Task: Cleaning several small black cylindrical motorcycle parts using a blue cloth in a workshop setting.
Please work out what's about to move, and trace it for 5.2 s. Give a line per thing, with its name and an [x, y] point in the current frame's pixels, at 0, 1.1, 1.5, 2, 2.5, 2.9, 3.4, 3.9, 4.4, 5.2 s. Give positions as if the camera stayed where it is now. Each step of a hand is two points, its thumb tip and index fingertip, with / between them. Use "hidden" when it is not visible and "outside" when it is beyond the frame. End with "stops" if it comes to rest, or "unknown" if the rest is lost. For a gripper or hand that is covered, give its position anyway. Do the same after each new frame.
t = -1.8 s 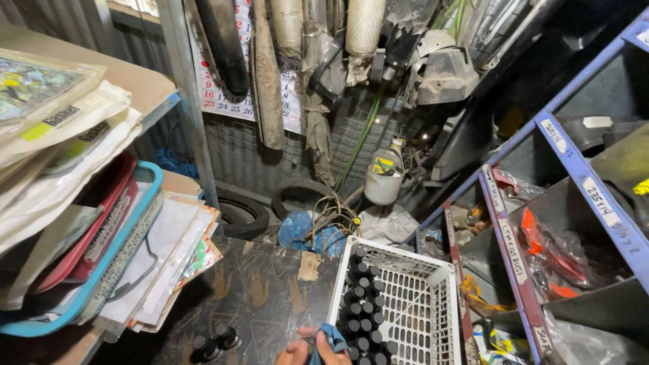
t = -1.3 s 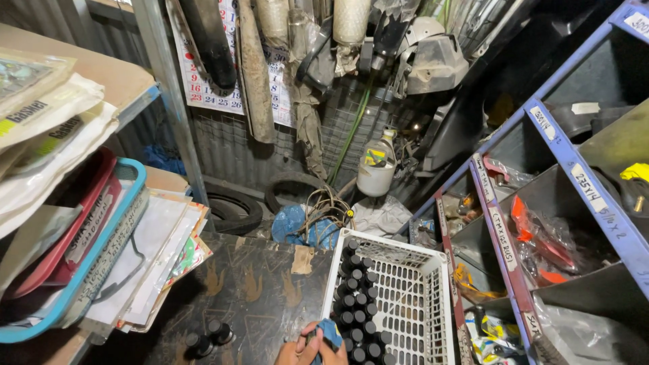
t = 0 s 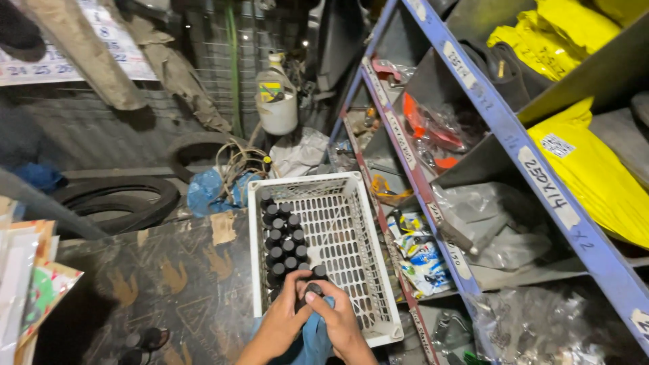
blue cloth with leaf print: [309, 343] [321, 334] [327, 339] [327, 347] [241, 358] [181, 352] [182, 354] [171, 335] [190, 321] [219, 308]
small black cylindrical part: [310, 293] [345, 290] [341, 293] hidden hidden hidden [324, 322] stops
small black cylindrical part: [150, 339] [150, 339] [150, 339] [150, 339] [150, 339] [142, 339] [132, 340] [135, 330] [149, 324] [158, 331]
left hand: [312, 305]/[308, 274] [347, 297]/[344, 277] [347, 294]/[343, 287] [307, 299]/[315, 305] [207, 328]/[215, 339] outside/[122, 362] [137, 344]/[142, 333] [142, 332]/[140, 331] [157, 326]/[161, 327] [182, 317]/[182, 316]
right hand: [311, 297]/[301, 291] [348, 287]/[344, 280] [349, 285]/[343, 279] [310, 280]/[303, 268] [201, 322]/[197, 306] [146, 340]/[161, 315] [160, 328]/[155, 319] [164, 314]/[162, 304] [189, 288]/[179, 285] [232, 290]/[231, 256]

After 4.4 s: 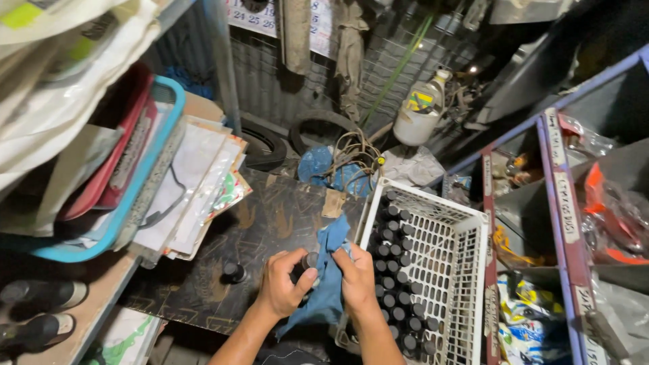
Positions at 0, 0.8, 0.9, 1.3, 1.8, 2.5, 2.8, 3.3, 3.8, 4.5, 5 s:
blue cloth with leaf print: [324, 279] [346, 280] [348, 277] [339, 281] [343, 293] [351, 318] [352, 328] [351, 342] [355, 345] [339, 336] [342, 340]
small black cylindrical part: [305, 265] [307, 274] [307, 274] [316, 283] [319, 275] [340, 282] [345, 288] [355, 302] [358, 301] [353, 295] [351, 295]
left hand: [316, 271]/[306, 271] [329, 273]/[327, 272] [329, 272]/[327, 273] [335, 283]/[332, 277] [321, 285]/[323, 261] [351, 293]/[342, 269] [347, 296]/[354, 274] [364, 310]/[367, 286] [363, 309]/[369, 288] [355, 306]/[364, 283] [353, 307]/[365, 284]
right hand: [336, 250]/[323, 243] [366, 271]/[370, 240] [368, 273]/[379, 235] [341, 289]/[341, 280] [372, 284]/[369, 274] [371, 290]/[365, 279] [359, 293]/[362, 284] [372, 300]/[373, 290] [369, 297]/[376, 292] [363, 290]/[363, 284] [359, 294]/[369, 287]

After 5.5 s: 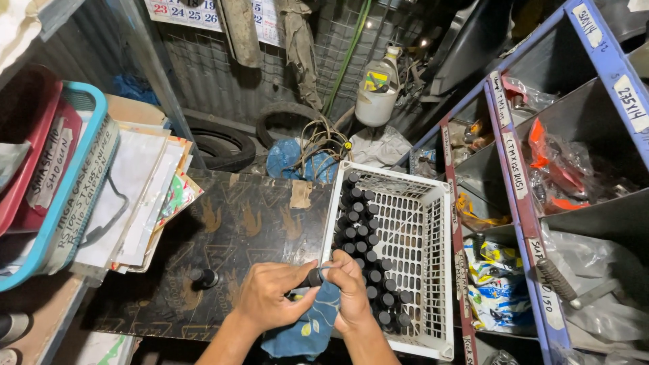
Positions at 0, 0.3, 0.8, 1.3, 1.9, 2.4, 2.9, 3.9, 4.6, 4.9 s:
blue cloth with leaf print: [307, 324] [315, 327] [317, 328] [317, 326] [316, 323] [320, 326] [321, 326] [338, 321] [311, 331] [269, 336]
small black cylindrical part: [311, 278] [311, 283] [313, 285] [316, 282] [315, 280] [315, 283] [317, 283] [335, 276] [304, 280] [274, 278]
left hand: [313, 287]/[317, 263] [316, 293]/[320, 271] [318, 295]/[320, 274] [320, 294]/[323, 272] [315, 289]/[322, 272] [315, 296]/[322, 277] [318, 297]/[324, 278] [337, 289]/[341, 262] [306, 293]/[310, 268] [273, 293]/[280, 265]
right hand: [328, 275]/[336, 269] [325, 282]/[336, 274] [326, 286]/[336, 277] [328, 288]/[338, 279] [326, 282]/[339, 277] [326, 288]/[339, 282] [326, 288]/[341, 281] [349, 276]/[355, 273] [319, 288]/[326, 284] [286, 294]/[293, 291]

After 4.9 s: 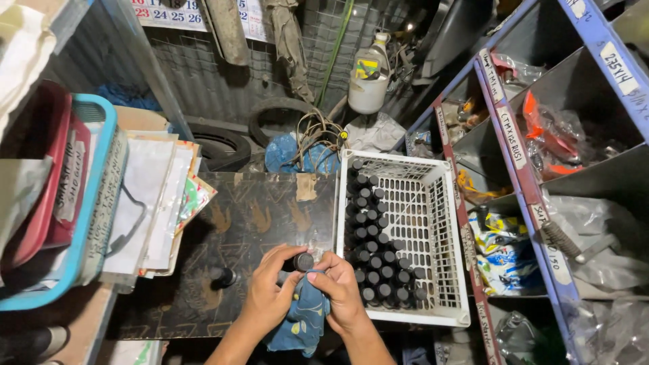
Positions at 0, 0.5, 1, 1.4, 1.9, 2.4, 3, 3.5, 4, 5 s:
blue cloth with leaf print: [301, 318] [293, 320] [319, 330] [360, 343] [384, 350] [381, 353] [382, 357] [377, 353] [376, 355] [373, 358]
small black cylindrical part: [299, 264] [283, 274] [317, 290] [365, 296] [389, 315] [387, 318] [381, 320] [386, 323] [374, 325] [371, 323]
left hand: [299, 278]/[303, 251] [282, 281]/[297, 262] [311, 296]/[318, 282] [359, 308]/[362, 303] [383, 320]/[387, 315] [379, 323]/[386, 313] [375, 327]/[382, 318] [381, 331]/[385, 317] [370, 336]/[371, 318] [371, 332]/[378, 321]
right hand: [312, 278]/[318, 274] [308, 281]/[316, 277] [331, 289]/[338, 283] [366, 299]/[372, 287] [386, 310]/[391, 301] [381, 309]/[387, 304] [380, 309]/[387, 307] [381, 304]/[388, 304] [376, 312]/[383, 306] [375, 314]/[384, 308]

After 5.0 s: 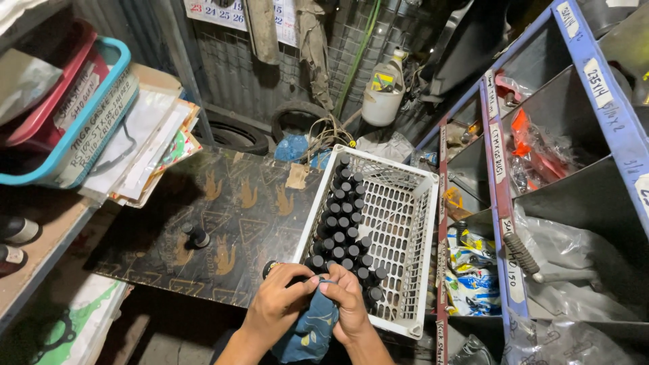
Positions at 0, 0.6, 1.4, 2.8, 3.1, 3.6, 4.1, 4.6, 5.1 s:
blue cloth with leaf print: [309, 328] [301, 310] [286, 279] [362, 337] [366, 337] [371, 323] [270, 289] [203, 278] [201, 269]
small black cylindrical part: [306, 282] [298, 256] [312, 231] [398, 300] [399, 296] [390, 285] stops
small black cylindrical part: [196, 235] [196, 235] [196, 235] [196, 235] [196, 235] [196, 235] [196, 235] [197, 233] [209, 234]
left hand: [308, 296]/[315, 284] [299, 271]/[303, 259] [310, 243]/[315, 226] [390, 301]/[400, 292] [392, 300]/[402, 290] [401, 292]/[414, 276] [274, 248]/[276, 260] [191, 243]/[182, 234] [194, 237]/[198, 226]
right hand: [322, 288]/[333, 285] [317, 270]/[325, 267] [318, 249]/[310, 231] [402, 305]/[402, 290] [406, 306]/[402, 290] [410, 287]/[411, 271] [294, 238]/[287, 233] [205, 235]/[206, 219] [206, 234]/[203, 225]

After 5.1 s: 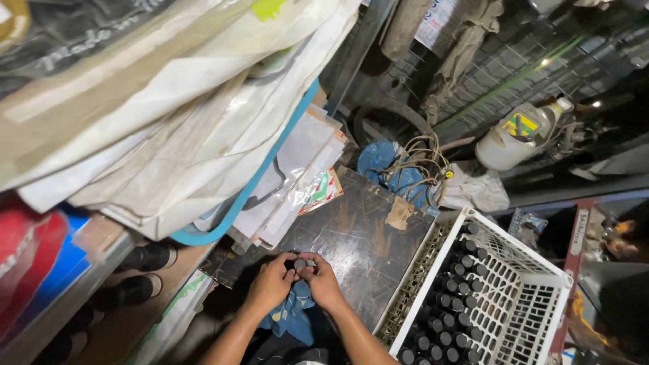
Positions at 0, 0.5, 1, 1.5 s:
blue cloth with leaf print: [292, 312] [335, 314] [389, 313] [405, 324]
small black cylindrical part: [299, 266] [336, 265] [419, 310] [430, 325]
left hand: [290, 274]/[293, 259] [338, 273]/[343, 256] [428, 318]/[433, 303] [439, 329]/[442, 312]
right hand: [301, 272]/[298, 258] [367, 282]/[361, 285] [421, 348]/[425, 343] outside/[430, 327]

